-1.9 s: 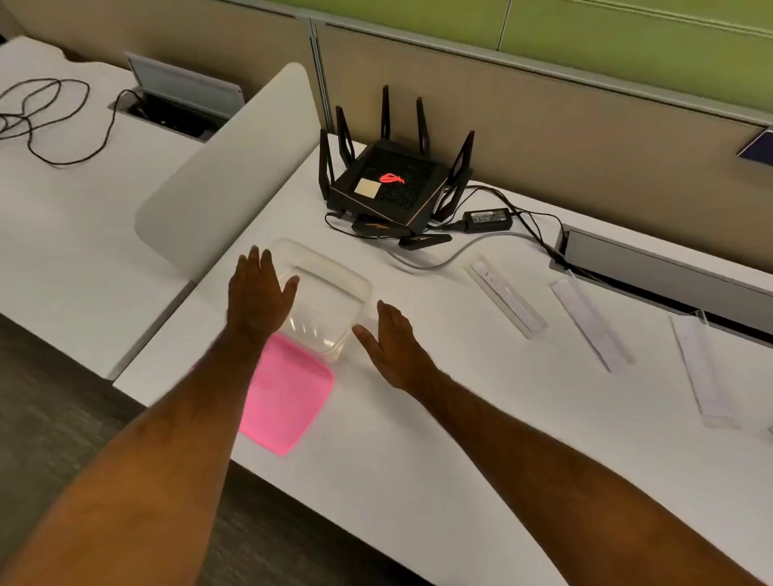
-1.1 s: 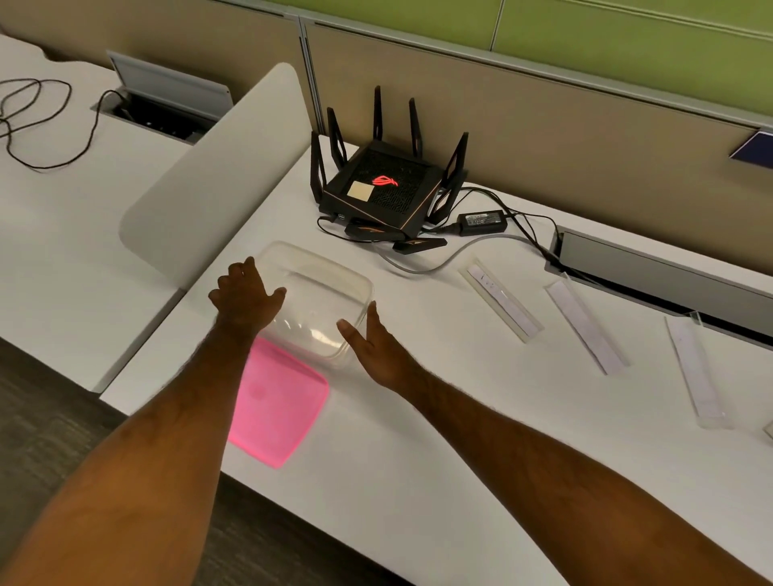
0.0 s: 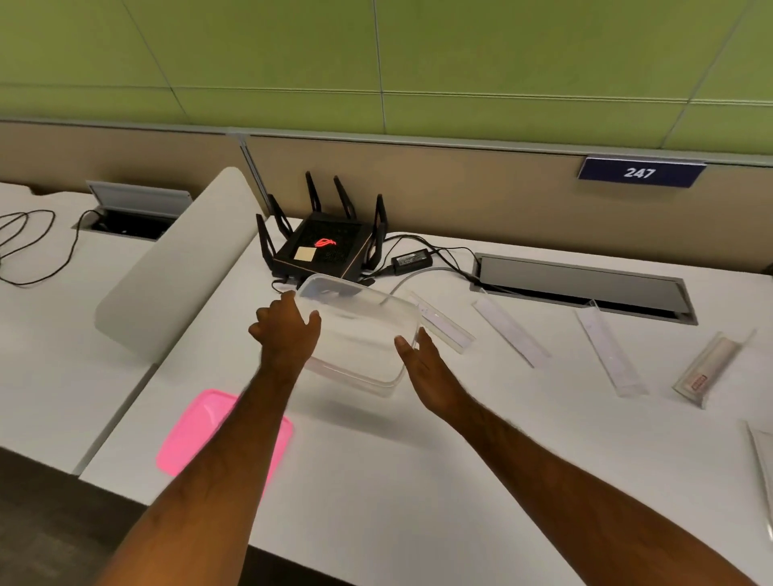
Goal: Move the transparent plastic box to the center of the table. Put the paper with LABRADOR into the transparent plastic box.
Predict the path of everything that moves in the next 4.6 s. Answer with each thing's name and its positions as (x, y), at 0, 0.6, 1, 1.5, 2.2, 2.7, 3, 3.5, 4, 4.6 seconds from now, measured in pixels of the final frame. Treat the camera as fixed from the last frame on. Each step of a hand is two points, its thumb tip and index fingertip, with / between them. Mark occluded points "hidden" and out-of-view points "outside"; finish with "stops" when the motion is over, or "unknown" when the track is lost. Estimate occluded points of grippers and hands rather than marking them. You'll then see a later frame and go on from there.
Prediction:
transparent plastic box: (356, 332) (453, 362) (518, 397) (562, 458) (533, 442) (546, 471) stops
left hand: (315, 313)/(292, 300) (407, 340)/(388, 326) (463, 373)/(449, 363) (487, 422)/(486, 425) (466, 417)/(464, 417) (462, 400)/(458, 400) (443, 354)/(437, 349) (426, 309)/(413, 297) (420, 296)/(399, 284) (423, 292)/(404, 287)
right hand: (399, 338)/(420, 326) (524, 362)/(531, 346) (604, 402)/(602, 388) (669, 462)/(641, 450) (618, 442)/(602, 437) (623, 427)/(629, 414) (599, 382)/(594, 377) (516, 337)/(515, 341) (469, 340)/(478, 340) (455, 344)/(460, 343)

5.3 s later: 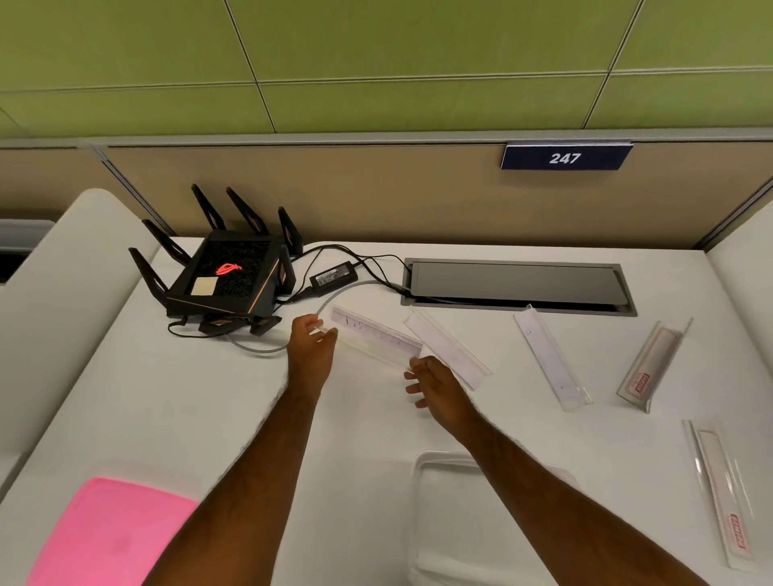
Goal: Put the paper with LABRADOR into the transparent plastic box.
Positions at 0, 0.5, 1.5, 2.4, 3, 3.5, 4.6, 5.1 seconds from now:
LABRADOR paper in clear holder: (373, 337) (377, 356) (414, 379) (458, 408) (499, 445) (510, 492) (493, 500) (488, 502)
left hand: (334, 330)/(319, 317) (338, 353)/(320, 329) (376, 389)/(351, 339) (406, 428)/(396, 378) (449, 468)/(433, 417) (456, 518)/(451, 471) (450, 499)/(445, 483) (422, 530)/(430, 513)
right hand: (414, 359)/(408, 370) (430, 364)/(442, 360) (475, 409)/(479, 373) (522, 437)/(524, 391) (566, 478)/(570, 430) (577, 530)/(583, 484) (569, 529)/(564, 512) (596, 540)/(585, 538)

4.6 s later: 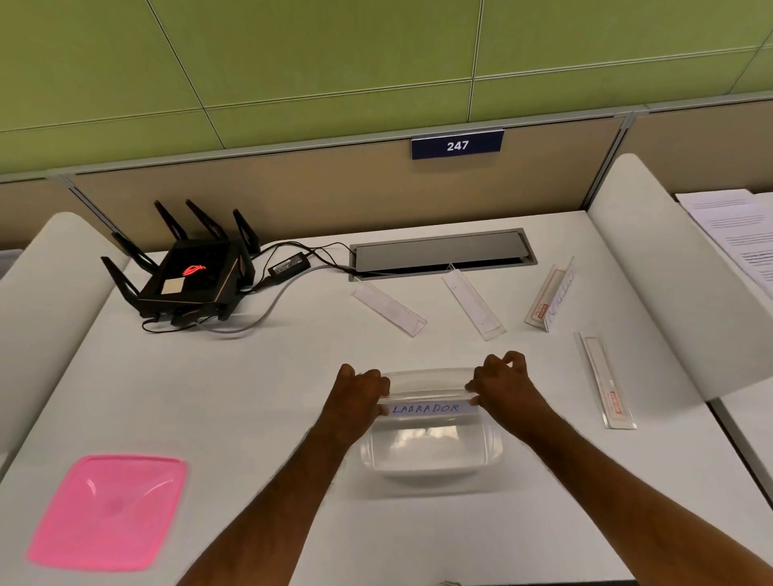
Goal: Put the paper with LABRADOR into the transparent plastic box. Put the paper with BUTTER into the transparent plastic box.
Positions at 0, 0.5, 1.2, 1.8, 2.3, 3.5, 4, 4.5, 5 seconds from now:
left hand: (390, 405)/(386, 394) (373, 437)/(375, 418) (370, 408)/(372, 405) (395, 366)/(384, 372) (362, 311)/(356, 303) (370, 287)/(348, 283) (363, 297)/(341, 288) (357, 315)/(337, 287) (362, 333)/(338, 303)
right hand: (484, 413)/(479, 401) (505, 418)/(494, 415) (488, 411)/(486, 410) (445, 350)/(449, 355) (418, 327)/(424, 324) (412, 305)/(411, 319) (422, 312)/(430, 311) (430, 324)/(436, 304) (436, 319)/(439, 310)

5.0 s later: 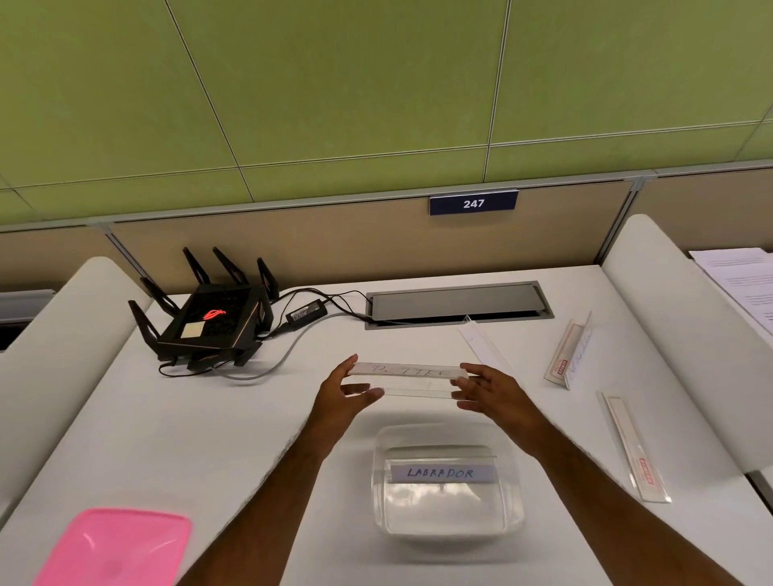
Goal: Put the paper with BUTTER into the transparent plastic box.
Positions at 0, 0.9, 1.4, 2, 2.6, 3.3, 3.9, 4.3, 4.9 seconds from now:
BUTTER paper in clear holder: (408, 378) (423, 393) (426, 394) (433, 413) (444, 464) (448, 501) (450, 508) stops
left hand: (382, 389)/(358, 356) (384, 416)/(371, 378) (391, 419)/(376, 382) (396, 437)/(381, 399) (404, 488)/(400, 446) (407, 507)/(403, 481) (403, 496)/(399, 486) (401, 494)/(397, 484) (441, 448)/(418, 455)
right hand: (459, 378)/(460, 366) (473, 412)/(471, 376) (477, 411)/(472, 372) (486, 431)/(482, 396) (501, 482)/(490, 448) (498, 494)/(488, 473) (499, 488)/(490, 484) (498, 485)/(494, 482) (483, 439)/(485, 440)

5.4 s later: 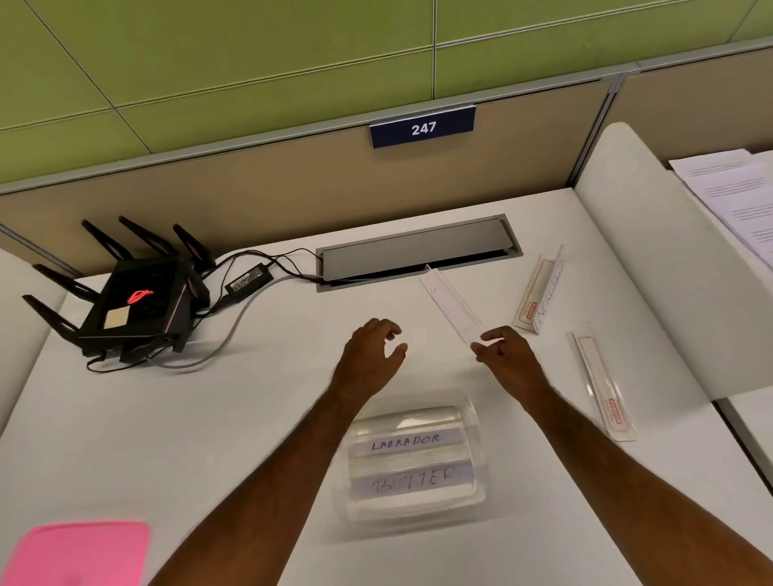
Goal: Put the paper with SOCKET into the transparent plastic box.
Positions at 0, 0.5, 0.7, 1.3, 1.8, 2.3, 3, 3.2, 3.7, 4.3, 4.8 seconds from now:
SOCKET paper in clear holder: (453, 306) (454, 305) (455, 304) (455, 307) (448, 298) (428, 312) (393, 343) (385, 351) (375, 367) (380, 381) (389, 391)
left hand: (404, 346)/(400, 335) (431, 289)/(411, 271) (438, 277)/(412, 259) (439, 278)/(425, 266) (412, 280)/(402, 277) (386, 308)/(371, 297) (349, 348)/(336, 323) (339, 359)/(324, 332) (324, 368)/(312, 351) (331, 400)/(314, 358) (348, 424)/(332, 376)
right hand: (470, 343)/(480, 342) (474, 342)/(487, 338) (472, 338)/(482, 337) (473, 336)/(475, 338) (490, 319)/(475, 334) (493, 316)/(482, 326) (457, 335)/(445, 341) (450, 340)/(437, 346) (442, 358)/(435, 348) (439, 402)/(441, 361) (449, 403)/(445, 355)

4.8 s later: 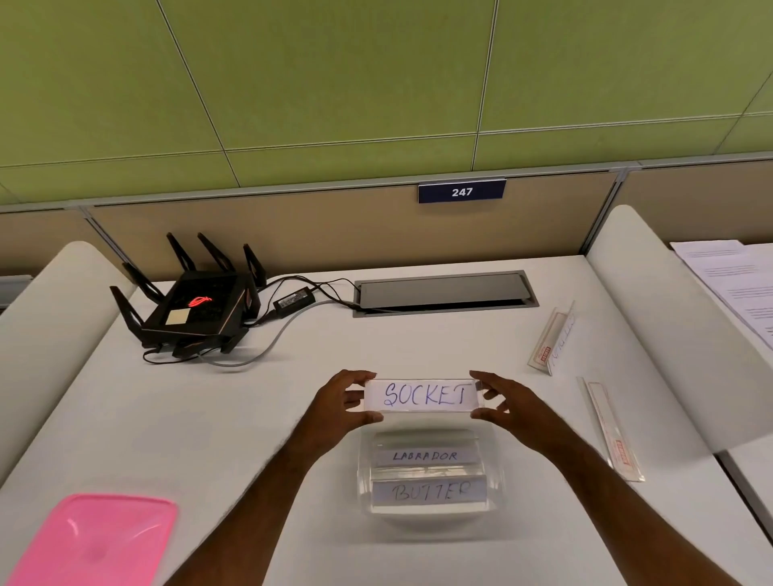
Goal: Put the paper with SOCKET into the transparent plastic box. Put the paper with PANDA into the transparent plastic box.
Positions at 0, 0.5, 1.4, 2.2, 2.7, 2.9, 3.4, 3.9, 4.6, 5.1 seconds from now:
SOCKET paper in clear holder: (422, 395) (422, 400) (425, 427) (430, 446) (429, 450) (430, 451) (431, 449) (441, 449) hidden hidden
left hand: (385, 417)/(375, 375) (383, 425)/(376, 386) (385, 451)/(372, 416) (388, 449)/(380, 435) (385, 439)/(378, 441) (377, 442)/(376, 445) (372, 445)/(375, 447) (425, 422)/(423, 421) (531, 403)/(530, 384) (596, 412)/(589, 372)
right hand: (473, 413)/(471, 372) (472, 415)/(471, 378) (475, 443)/(475, 412) (484, 455)/(481, 441) (478, 438)/(479, 440) (479, 437)/(482, 442) (474, 434)/(466, 425) (492, 406)/(498, 409) (587, 437)/(595, 430) (626, 459)/(640, 445)

